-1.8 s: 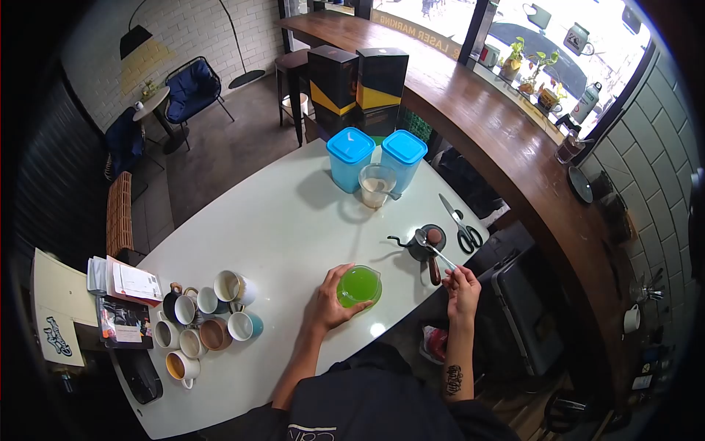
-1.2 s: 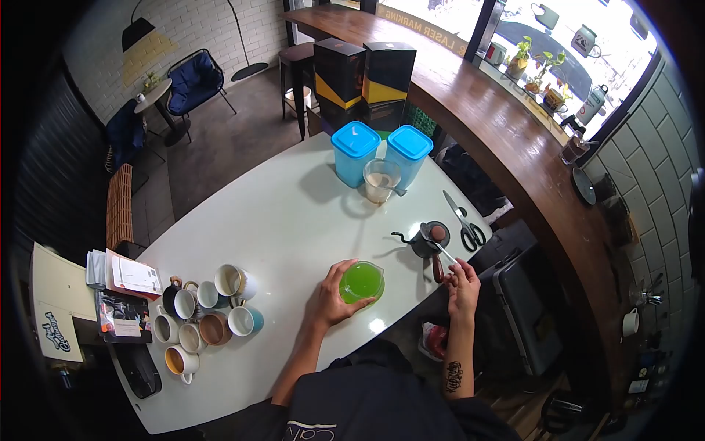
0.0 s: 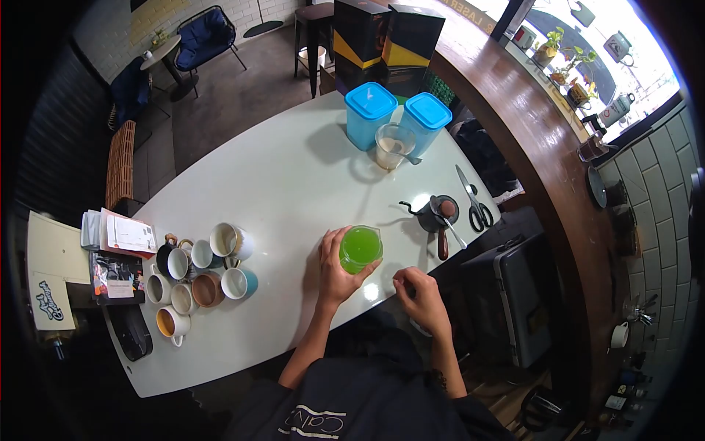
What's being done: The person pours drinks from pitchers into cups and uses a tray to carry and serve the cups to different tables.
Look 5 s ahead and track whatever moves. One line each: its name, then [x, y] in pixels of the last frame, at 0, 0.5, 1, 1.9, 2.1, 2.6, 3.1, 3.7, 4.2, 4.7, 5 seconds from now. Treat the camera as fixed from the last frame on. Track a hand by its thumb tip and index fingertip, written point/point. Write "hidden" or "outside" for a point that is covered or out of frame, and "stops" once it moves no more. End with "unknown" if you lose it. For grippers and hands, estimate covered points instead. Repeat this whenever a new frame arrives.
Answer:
glass pitcher of green drink: [360, 249] [356, 253] [356, 253] [347, 252] [351, 248] [347, 248] [347, 247] [350, 242] [349, 233] stops
left hand: [378, 262]/[350, 229] [326, 287]/[302, 272] [269, 348]/[255, 339] [238, 304]/[218, 281] [242, 297]/[222, 275] [245, 292]/[222, 272] [242, 285]/[212, 266] [227, 292]/[201, 279] [195, 312]/[182, 305] [195, 318]/[178, 312] [197, 313]/[172, 309]
right hand: [397, 282]/[398, 279] [382, 304]/[379, 297] [343, 305]/[344, 275] [338, 272]/[333, 274] [342, 270]/[341, 273] [343, 277]/[341, 273] [346, 278]/[348, 283] [357, 272]/[358, 277] [361, 262]/[363, 267] stops

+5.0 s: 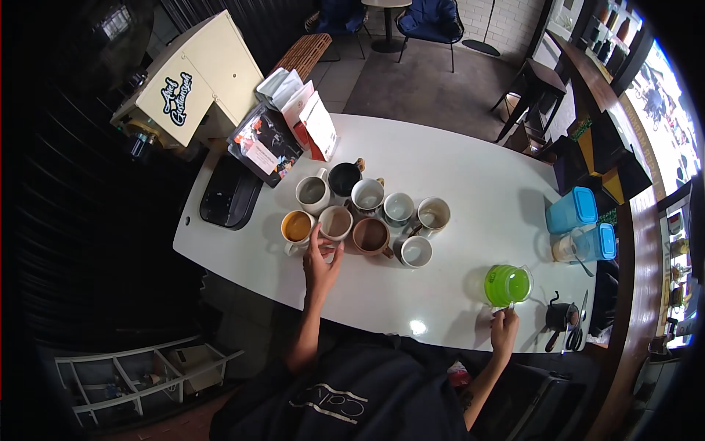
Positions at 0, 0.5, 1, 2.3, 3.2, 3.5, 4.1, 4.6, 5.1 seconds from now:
glass pitcher of green drink: [508, 286] [507, 286] [508, 286] [507, 286] [509, 284] [508, 285] [500, 294] [491, 300] [489, 300]
teal cup with white interior: [415, 252] [415, 252] [415, 252] [416, 252] [437, 264] [452, 268] [460, 268] [466, 271] [467, 273]
left hand: [342, 246]/[319, 222] [345, 241]/[317, 213] [345, 240]/[319, 216] [420, 266]/[418, 235] [441, 279]/[439, 246] [456, 285]/[457, 253] [466, 285]/[469, 250] [470, 289]/[476, 254] [468, 293]/[478, 257]
right hand: [502, 312]/[497, 316] [499, 315]/[495, 316] [502, 312]/[497, 316] [503, 312]/[501, 314] [516, 304]/[504, 310] [518, 304]/[505, 316] [516, 312]/[506, 326] [509, 314]/[503, 329] [510, 308]/[508, 325]

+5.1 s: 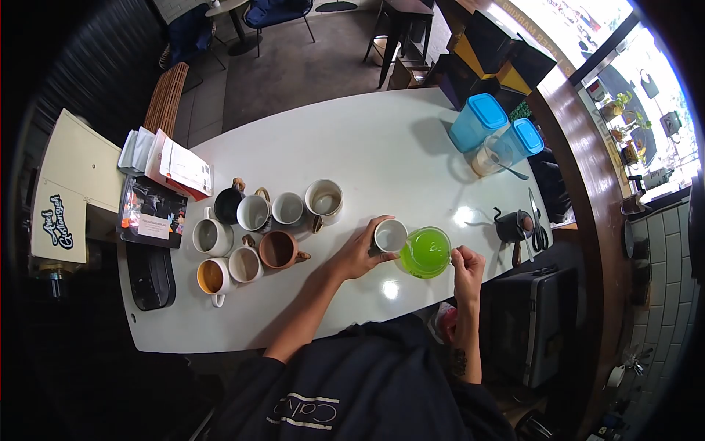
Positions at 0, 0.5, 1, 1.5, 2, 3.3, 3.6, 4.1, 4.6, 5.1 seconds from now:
glass pitcher of green drink: [425, 252] [427, 252] [431, 252] [430, 251] [429, 251] [428, 251] [424, 251] [430, 252] [437, 244] [436, 240]

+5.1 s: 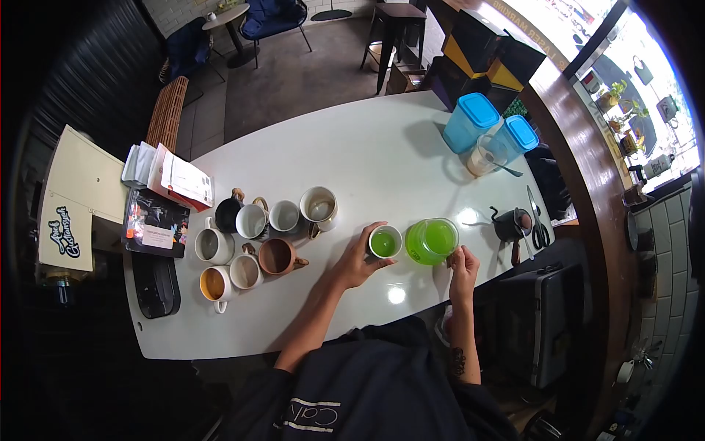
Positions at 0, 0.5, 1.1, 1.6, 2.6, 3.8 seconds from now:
teal cup with white interior: [384, 243] [373, 251] stops
left hand: [395, 264]/[385, 224] [390, 270]/[375, 233] [384, 281]/[367, 240] [364, 336]/[368, 323] outside outside
right hand: [458, 245]/[454, 263] [458, 246]/[452, 263] [474, 262]/[470, 265] [451, 353]/[447, 355] outside outside

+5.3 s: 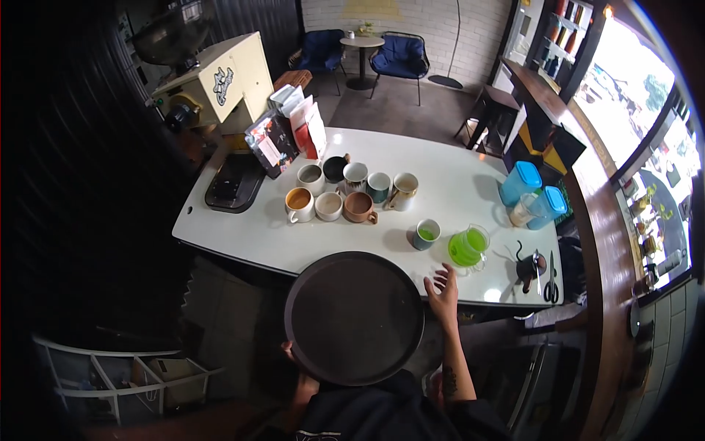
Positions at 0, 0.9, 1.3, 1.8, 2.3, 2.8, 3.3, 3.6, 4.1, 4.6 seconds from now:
teal cup with white interior: [425, 234] [423, 238] [386, 269] [353, 289] [330, 287] [281, 284] [205, 261] [173, 237] [146, 212] [137, 193]
round dark brown serving tray: [354, 319] [359, 305] [359, 305] [350, 303] [327, 298] [279, 294] [210, 273] [179, 249] [150, 224] [142, 205]
left hand: [291, 340]/[305, 329] [301, 331]/[311, 318] [304, 330]/[313, 319] [289, 334]/[296, 322] [265, 331]/[271, 319] [226, 322]/[231, 313] [170, 293]/[166, 287] [147, 266]/[145, 264] [123, 233]/[122, 231] [119, 199]/[121, 196]
right hand: [425, 280]/[440, 265] [410, 244]/[431, 229] [379, 287]/[391, 257] [349, 308]/[353, 272] [374, 265]/[381, 243] [306, 277]/[320, 245] [225, 248]/[235, 224] [189, 220]/[198, 204] [162, 199]/[166, 185] [150, 189]/[156, 180]

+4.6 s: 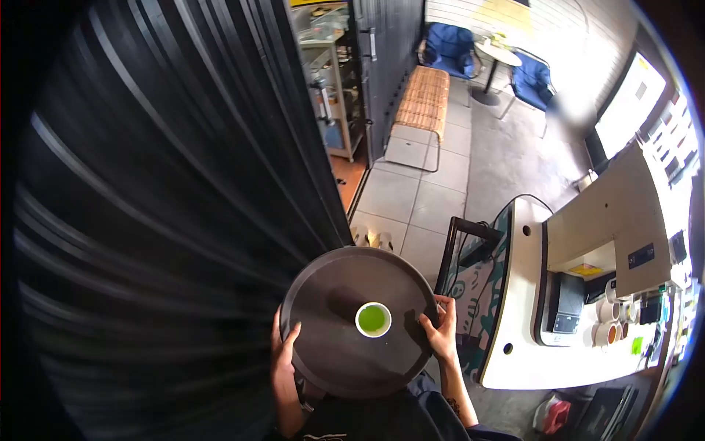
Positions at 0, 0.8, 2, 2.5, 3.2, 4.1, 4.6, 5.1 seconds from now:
teal cup with white interior: [372, 320] [438, 133] [566, 114] [596, 124] [629, 138] [645, 148] [647, 144] [658, 154]
round dark brown serving tray: [359, 322] [428, 133] [561, 110] [592, 120] [626, 135] [640, 143] [638, 149] [638, 149]
left hand: [301, 324]/[286, 303] [389, 119]/[384, 111] [546, 93]/[548, 95] [581, 103]/[582, 105] [609, 113]/[612, 117] [627, 129]/[627, 128] stops
right hand: [421, 315]/[435, 298] [472, 146]/[484, 145] [582, 129]/[583, 132] [606, 139]/[609, 142] [636, 152]/[638, 153] [649, 157]/[653, 161] [645, 143]/[647, 143] [655, 151]/[658, 155]

